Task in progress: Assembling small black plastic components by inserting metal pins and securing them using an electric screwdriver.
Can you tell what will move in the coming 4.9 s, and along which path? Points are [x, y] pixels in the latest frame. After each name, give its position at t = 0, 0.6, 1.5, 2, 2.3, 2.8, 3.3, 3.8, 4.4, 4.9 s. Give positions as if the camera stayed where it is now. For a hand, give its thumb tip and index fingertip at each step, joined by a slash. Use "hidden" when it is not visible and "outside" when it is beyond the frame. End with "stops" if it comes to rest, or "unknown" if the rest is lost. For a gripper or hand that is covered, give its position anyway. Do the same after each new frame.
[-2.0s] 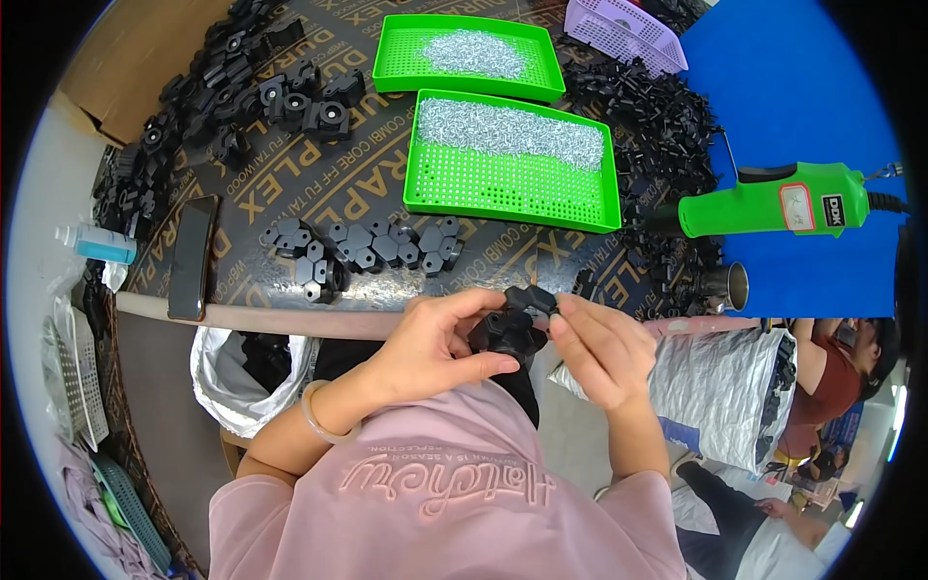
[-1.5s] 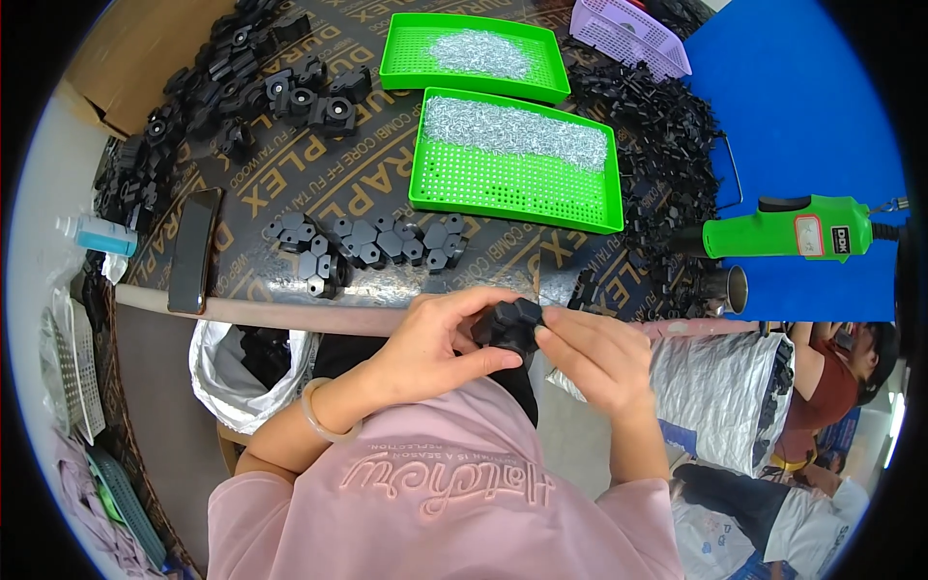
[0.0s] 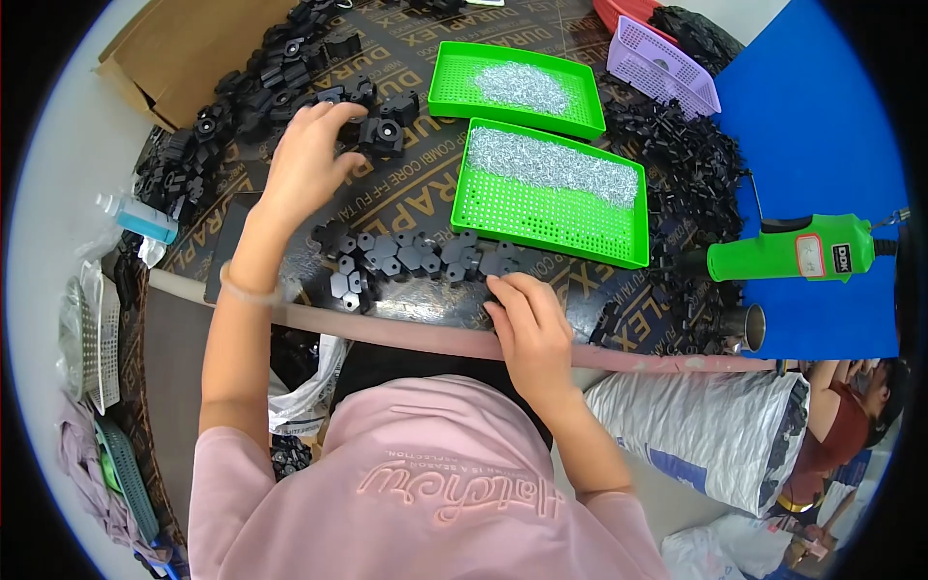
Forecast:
black plastic housing: [500, 262] [482, 257] stops
black plastic housing: [345, 125] [424, 193] [536, 315] [527, 325] [535, 333] [531, 333] [528, 333] [511, 332] [460, 292] [452, 291]
black plastic housing: hidden hidden [354, 121] [354, 121] [354, 121] [354, 121] [354, 121] [354, 121] [346, 119] [449, 238]
black plastic cover plate: hidden [641, 334] [612, 338] [607, 348] [563, 338] [561, 335] [548, 334] [534, 333] hidden hidden
left hand: [352, 157]/[360, 114] [427, 224]/[418, 170] [526, 356]/[537, 284] [520, 348]/[537, 289] [534, 363]/[547, 304] [533, 362]/[549, 312] [533, 362]/[548, 316] [509, 362]/[518, 293] [335, 137]/[339, 101] [426, 252]/[440, 185]
right hand: [489, 310]/[494, 283] [622, 345]/[650, 324] [616, 346]/[622, 326] [619, 343]/[615, 319] [570, 330]/[560, 312] [569, 325]/[560, 309] [553, 330]/[558, 301] [528, 364]/[539, 305] [485, 317]/[476, 293] [661, 302]/[675, 294]

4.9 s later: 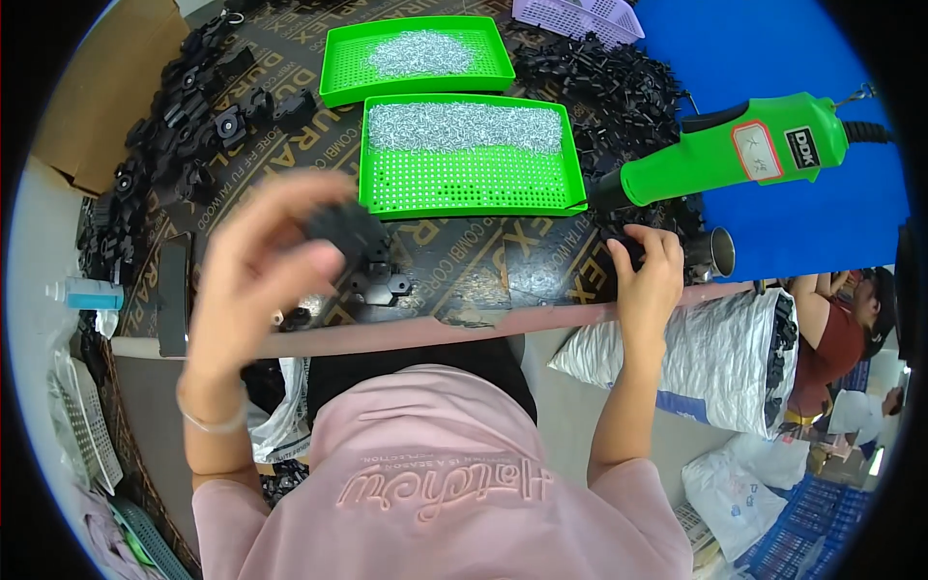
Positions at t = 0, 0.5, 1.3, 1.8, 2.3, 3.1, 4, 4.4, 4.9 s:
black plastic housing: [345, 236] [477, 310] [478, 311] [484, 308] [500, 324] [386, 259] [371, 268] [364, 272] [364, 272]
black plastic housing: hidden hidden hidden hidden hidden hidden [388, 252] [459, 290] [465, 313]
black plastic cover plate: [632, 249] [595, 270] [515, 312] [504, 301] [514, 323] hidden hidden hidden hidden
black plastic cover plate: hidden hidden hidden hidden hidden hidden [621, 228] [639, 262] [533, 321]
left hand: [329, 257]/[330, 182] [493, 355]/[477, 282] [502, 345]/[463, 284] [495, 346]/[481, 286] [479, 351]/[493, 289] [283, 256]/[281, 239] [403, 271]/[392, 198] [474, 328]/[469, 243] [433, 268]/[491, 285]
right hand: [614, 244]/[628, 232] [604, 259]/[600, 259] [534, 303]/[518, 300] [515, 318]/[525, 304] [500, 342]/[515, 292] [397, 320]/[384, 276] [610, 222]/[623, 216] [628, 278]/[633, 268] [558, 328]/[553, 309]

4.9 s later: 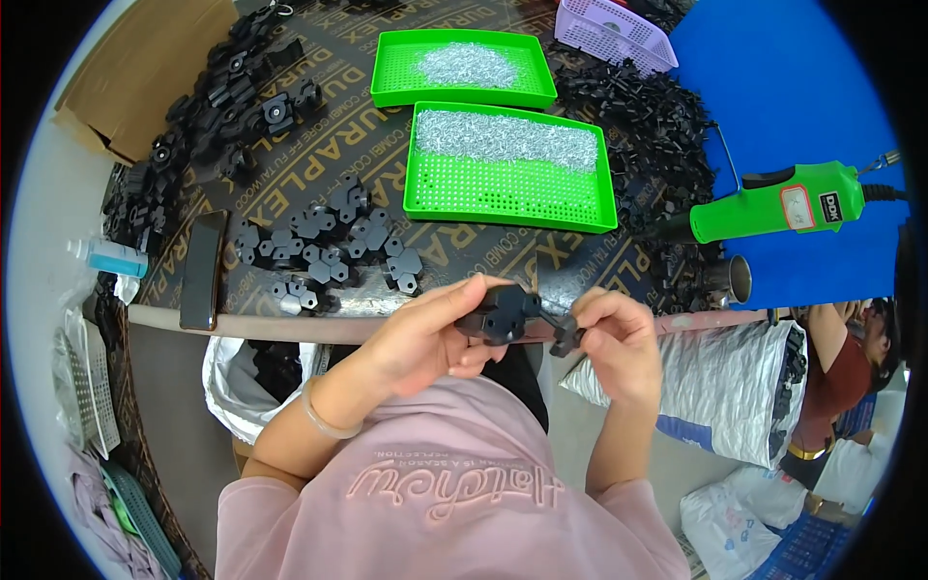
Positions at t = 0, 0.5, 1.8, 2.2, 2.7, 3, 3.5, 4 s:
black plastic housing: [496, 315] [506, 337] [508, 326] [510, 330] [514, 339] [515, 334] [499, 310] [443, 245]
black plastic cover plate: [560, 328] [545, 348] [519, 354] [527, 355] [531, 341] hidden hidden hidden
left hand: [471, 268]/[522, 291] [501, 293]/[532, 330] [487, 338]/[522, 294] [491, 347]/[531, 306] [506, 355]/[529, 299] [516, 376]/[526, 294] [467, 337]/[476, 267] [274, 132]/[274, 82]
right hand: [583, 336]/[579, 318] [569, 338]/[561, 326] [539, 347]/[534, 324] [545, 347]/[543, 326] [540, 355]/[561, 328] [534, 362]/[553, 284] [514, 343]/[521, 290] [459, 296]/[440, 259]

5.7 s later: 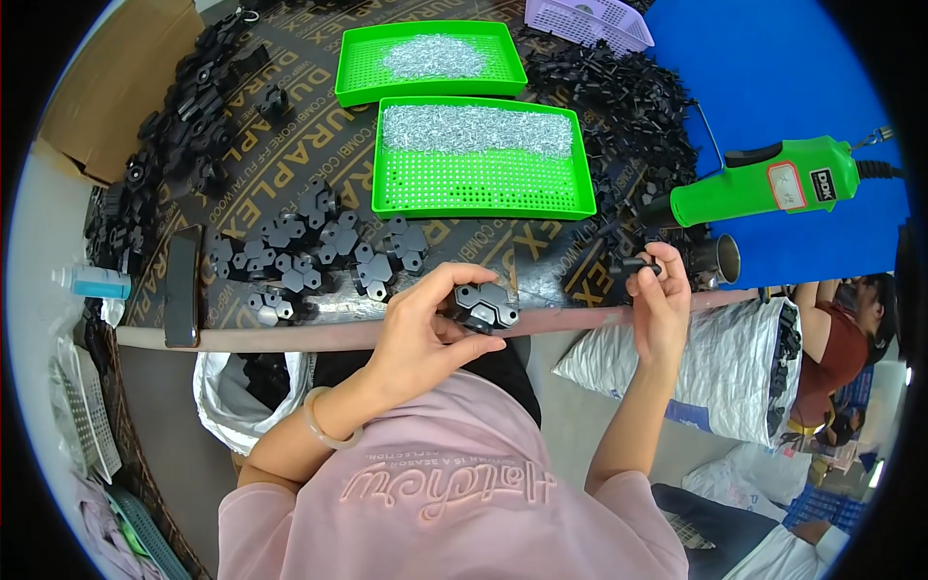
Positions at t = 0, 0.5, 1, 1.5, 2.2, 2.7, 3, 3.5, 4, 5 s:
black plastic housing: [484, 306] [492, 301] [494, 308] [497, 311] [495, 333] [482, 341] [452, 355] [328, 305] stops
black plastic housing: hidden hidden hidden hidden hidden hidden hidden hidden [205, 159] [459, 317]
black plastic cover plate: [641, 267] [605, 270] [520, 308] [521, 311] [524, 353] [512, 338] [483, 356] hidden hidden hidden
left hand: [496, 343]/[490, 278] [503, 329]/[495, 271] [491, 320]/[497, 274] [485, 324]/[497, 285] [502, 359]/[503, 317] [492, 380]/[483, 309] [438, 393]/[431, 301] [327, 328]/[309, 304] [228, 166]/[211, 142] [476, 367]/[474, 263]
right hand: [646, 270]/[645, 244] [617, 272]/[620, 254] [543, 313]/[540, 303] [539, 317]/[541, 307] [529, 373]/[545, 284] [497, 376]/[510, 302] [459, 387]/[463, 320] [691, 402]/[582, 293] [713, 495]/[687, 516] [574, 287]/[587, 273]

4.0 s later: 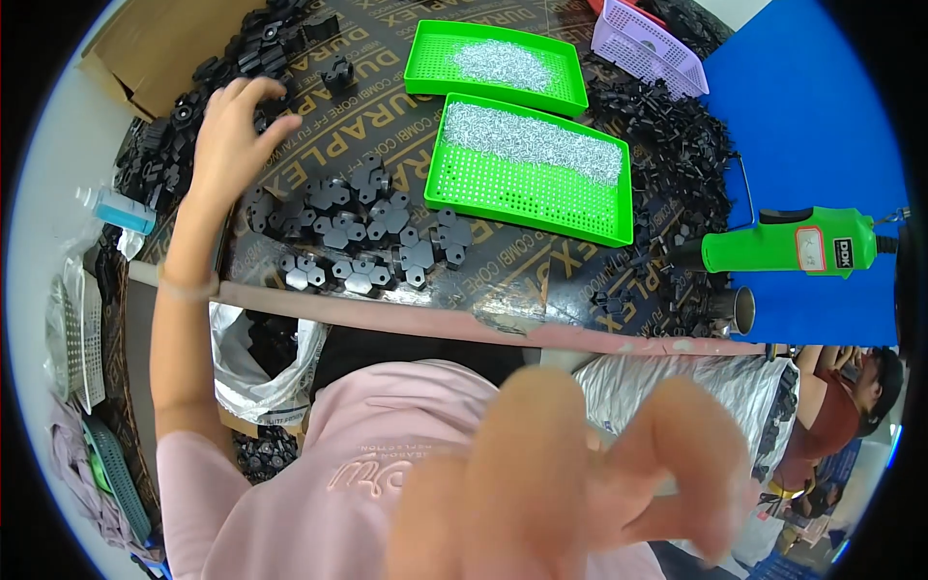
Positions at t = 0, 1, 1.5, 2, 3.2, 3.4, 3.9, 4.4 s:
black plastic housing: [270, 107] [521, 288] [531, 296] [531, 314] [531, 319] [536, 287] [472, 271] [493, 247]
black plastic cover plate: hidden [602, 312] [592, 334] [555, 334] hidden hidden hidden hidden
left hand: [292, 121]/[279, 92] [504, 367]/[524, 266] [527, 362]/[535, 274] [535, 367]/[542, 297] [508, 362]/[519, 269] [400, 232]/[397, 166] [231, 48]/[221, 44] [322, 9]/outside
right hand: [719, 507]/[712, 507] [599, 312]/[614, 301] [614, 367]/[618, 330] [560, 387]/[577, 355] [526, 360]/[563, 303] [549, 321]/[570, 286] [494, 311]/[505, 277] [510, 320]/[534, 295]

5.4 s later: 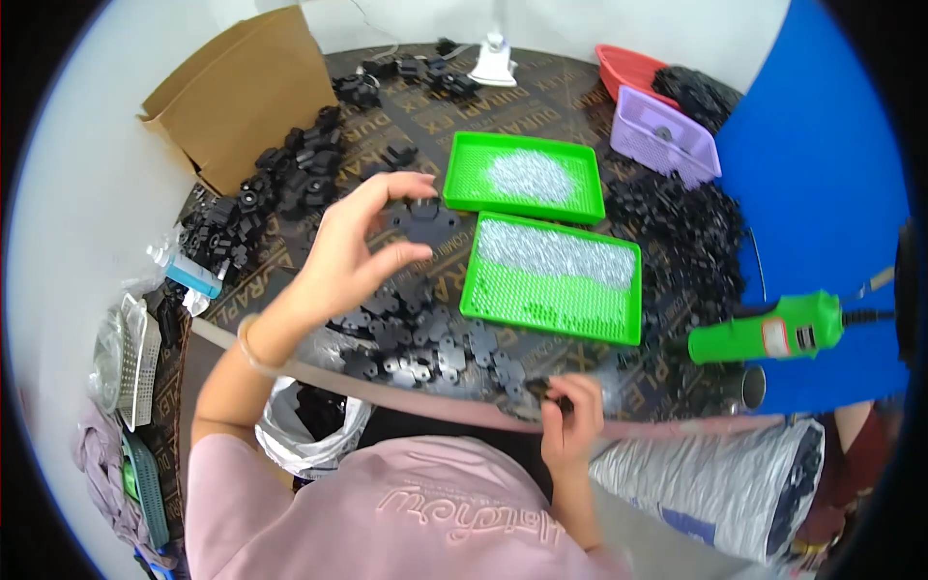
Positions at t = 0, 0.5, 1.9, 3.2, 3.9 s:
black plastic housing: [425, 223] [539, 411] [546, 397] [551, 416] [536, 397]
black plastic cover plate: hidden [694, 392] [597, 401] [573, 409] hidden
left hand: [422, 251]/[427, 192] [533, 432]/[546, 391] [546, 423]/[539, 380] [549, 444]/[553, 403] [483, 407]/[502, 378]
right hand: [544, 404]/[554, 385] [684, 389]/[696, 379] [597, 406]/[599, 367] [570, 423]/[597, 383] [539, 415]/[546, 379]

